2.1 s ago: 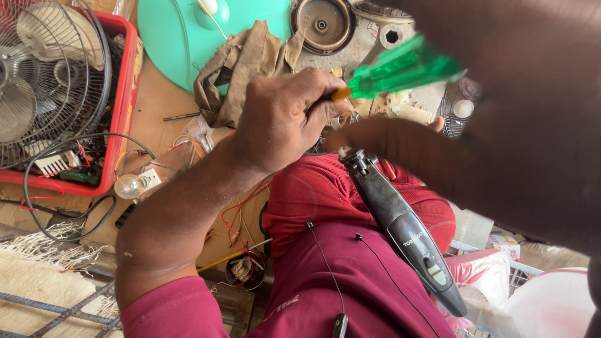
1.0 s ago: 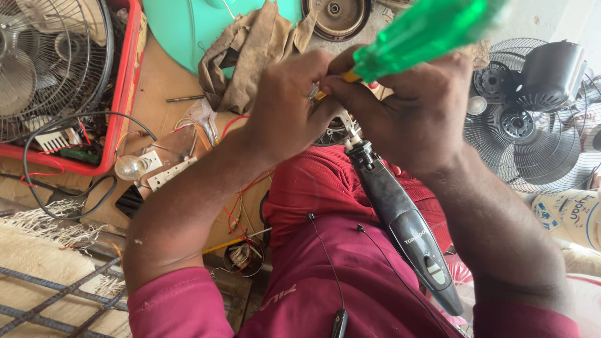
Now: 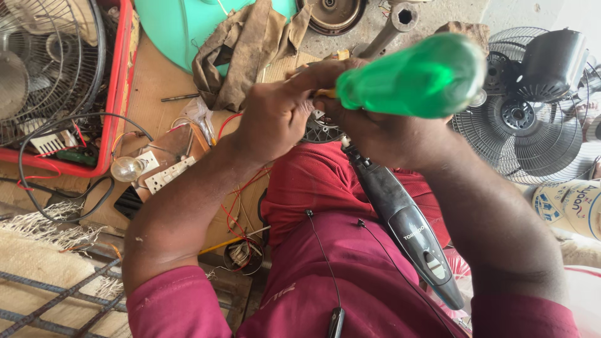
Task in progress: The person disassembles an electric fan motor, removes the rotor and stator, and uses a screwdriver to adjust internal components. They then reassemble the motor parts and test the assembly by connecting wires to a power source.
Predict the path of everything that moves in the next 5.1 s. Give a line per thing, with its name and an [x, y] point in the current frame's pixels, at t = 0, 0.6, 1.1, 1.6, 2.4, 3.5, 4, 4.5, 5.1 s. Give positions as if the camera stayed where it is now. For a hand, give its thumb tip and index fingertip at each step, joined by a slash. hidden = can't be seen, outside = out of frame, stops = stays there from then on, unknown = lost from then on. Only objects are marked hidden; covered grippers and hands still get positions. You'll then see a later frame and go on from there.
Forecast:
green-handled screwdriver with yellow shaft: [357, 89] [348, 75] [349, 71] [354, 78] [530, 73] [416, 174] [406, 167] [404, 170] [380, 152]
fan motor with copper windings: [327, 115] hidden hidden hidden [328, 105] [328, 108] [336, 110] stops
thin metal motor bolt: hidden hidden hidden hidden [304, 96] [310, 95] [316, 96] [257, 143] [255, 135]
left hand: [315, 94]/[341, 63] [312, 104]/[323, 71] [320, 97]/[309, 75] [310, 102]/[308, 80] [301, 104]/[306, 90] [304, 97]/[309, 89] [314, 93]/[316, 89] [252, 106]/[257, 117] [246, 117]/[244, 116]
right hand: [315, 107]/[308, 91] [311, 103]/[317, 86] [305, 100]/[314, 78] [307, 99]/[307, 71] [544, 71]/[543, 53] [419, 197]/[421, 187] [410, 197]/[413, 188] [412, 195]/[417, 191] [346, 147]/[387, 83]

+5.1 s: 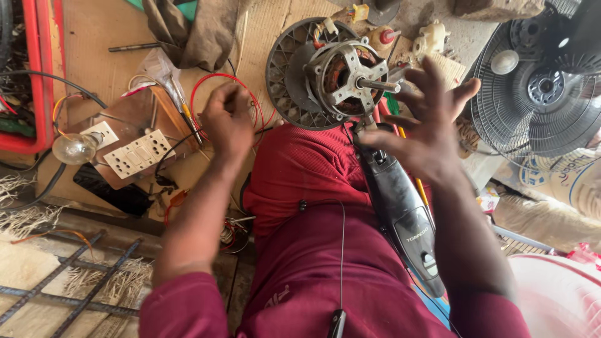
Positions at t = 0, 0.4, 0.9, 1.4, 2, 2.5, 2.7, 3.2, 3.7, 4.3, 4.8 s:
fan motor with copper windings: [349, 79] [361, 81] [422, 113] [326, 120] [314, 88] [331, 70] [332, 65] [337, 70] [345, 69] [350, 67] [353, 68]
silver metal motor end cover: hidden hidden [391, 129] [304, 142] [311, 88] [347, 71] [344, 71] [345, 75] [353, 72] stops
black fan stand column: [402, 211] [399, 210] [420, 232] [399, 224] [390, 215] [397, 209] [397, 219] stops
left hand: [244, 88]/[241, 85] [323, 79]/[327, 76] [379, 168]/[349, 97] [315, 150]/[303, 114] [334, 92]/[323, 85] [343, 63]/[330, 69] [296, 68]/[302, 71] [311, 31]/[304, 31] [309, 73]/[299, 50] [359, 98]/[320, 61] [358, 102]/[321, 59]
right hand: [371, 142]/[428, 65] [335, 122]/[381, 56] [454, 179]/[435, 105] [361, 109]/[325, 120] [360, 82]/[336, 111] [349, 120]/[385, 64] [320, 112]/[385, 41] [314, 94]/[358, 48] [323, 92]/[369, 49] [330, 93]/[365, 35] [333, 94]/[365, 38]

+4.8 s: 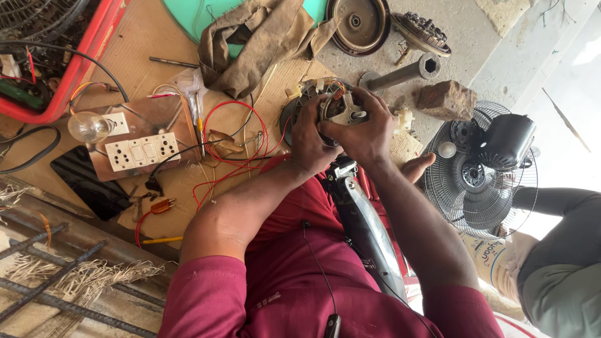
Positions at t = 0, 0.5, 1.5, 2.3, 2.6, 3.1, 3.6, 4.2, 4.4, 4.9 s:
fan motor with copper windings: [338, 115] [340, 113] [340, 113] [345, 118] [342, 116] [345, 119] [347, 125] [347, 125] [351, 123] [351, 123]
silver metal motor end cover: [346, 112] [348, 108] [347, 108] [354, 112] [350, 108] [354, 111] [347, 103] [342, 87] [348, 93] [348, 85]
left hand: [344, 137]/[324, 95] [346, 133]/[323, 93] [344, 139]/[324, 96] [346, 139]/[326, 96] [345, 139]/[324, 97] [347, 139]/[325, 96] [349, 139]/[326, 97] [348, 146]/[330, 109] [309, 109]/[301, 76] [314, 83]/[312, 69]
right hand: [327, 124]/[357, 90] [326, 113]/[363, 89] [324, 113]/[360, 85] [332, 131]/[356, 84] [331, 113]/[370, 82] [334, 129]/[358, 81] [337, 134]/[341, 73] [334, 118]/[338, 59] [351, 107]/[350, 69] [352, 98]/[348, 65]

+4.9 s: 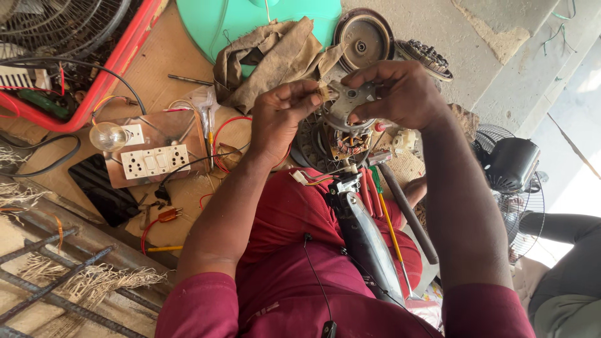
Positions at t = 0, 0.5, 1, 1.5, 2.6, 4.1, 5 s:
fan motor with copper windings: [349, 140] [349, 140] [349, 140] [349, 140] [349, 140] [339, 131] [340, 132]
silver metal motor end cover: [350, 103] [356, 105] [360, 99] [368, 99] [313, 115] [258, 157] [258, 157]
left hand: [318, 101]/[317, 88] [326, 98]/[332, 82] [340, 76]/[342, 70] [343, 71]/[349, 70] [308, 99]/[317, 108] [345, 172]/[313, 113] [341, 160]/[314, 111]
right hand: [354, 116]/[351, 86] [370, 111]/[361, 83] [375, 101]/[375, 75] [383, 98]/[378, 82] [306, 130]/[292, 67] [324, 146]/[346, 106] [332, 147]/[347, 108]

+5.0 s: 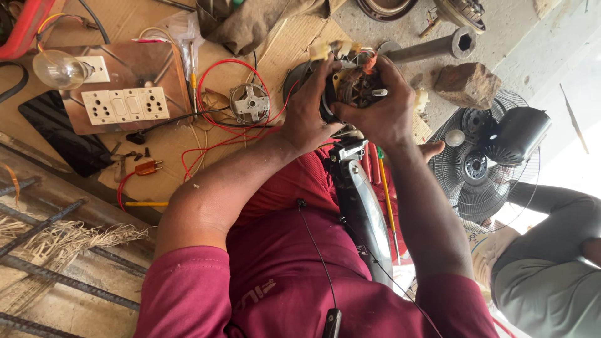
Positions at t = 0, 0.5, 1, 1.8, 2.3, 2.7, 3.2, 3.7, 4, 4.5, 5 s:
right hand: [339, 104]/[365, 56] [357, 121]/[348, 68] [358, 118]/[339, 87] [328, 121]/[386, 58] [338, 112]/[381, 71] [335, 117]/[376, 71] [360, 112]/[357, 61] [357, 109]/[358, 53] [357, 112]/[353, 62] [363, 116]/[349, 72] [367, 115]/[347, 73]

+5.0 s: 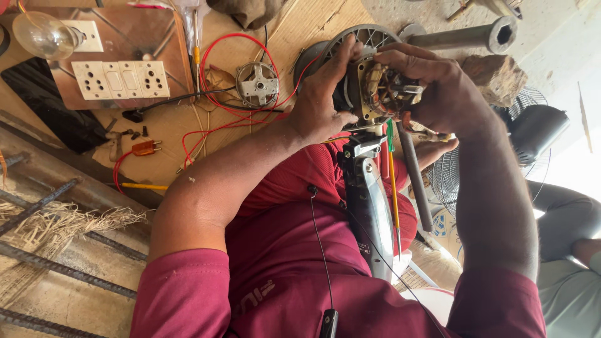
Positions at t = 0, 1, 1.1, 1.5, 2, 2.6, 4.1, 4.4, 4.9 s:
fan motor with copper windings: [382, 89] [389, 96] [391, 96] [386, 101] [383, 99] [381, 89] [398, 88] stops
silver metal motor end cover: [257, 84] [257, 84] [257, 84] [257, 84] [257, 84] [257, 84] [240, 51] [356, 115] [539, 179]
left hand: [356, 117]/[347, 34] [360, 128]/[356, 45] [364, 133]/[364, 53] [362, 90]/[362, 54] [360, 86]/[358, 54] [355, 78]/[352, 47] [244, 69]/[212, 23] [332, 124]/[320, 43] [482, 205]/[535, 138]
right hand: [390, 109]/[375, 59] [441, 97]/[455, 48] [440, 103]/[446, 69] [398, 99]/[408, 93] [400, 74]/[412, 114] [401, 145]/[411, 120] [419, 171]/[418, 168] [392, 164]/[409, 139] [473, 176]/[519, 153]

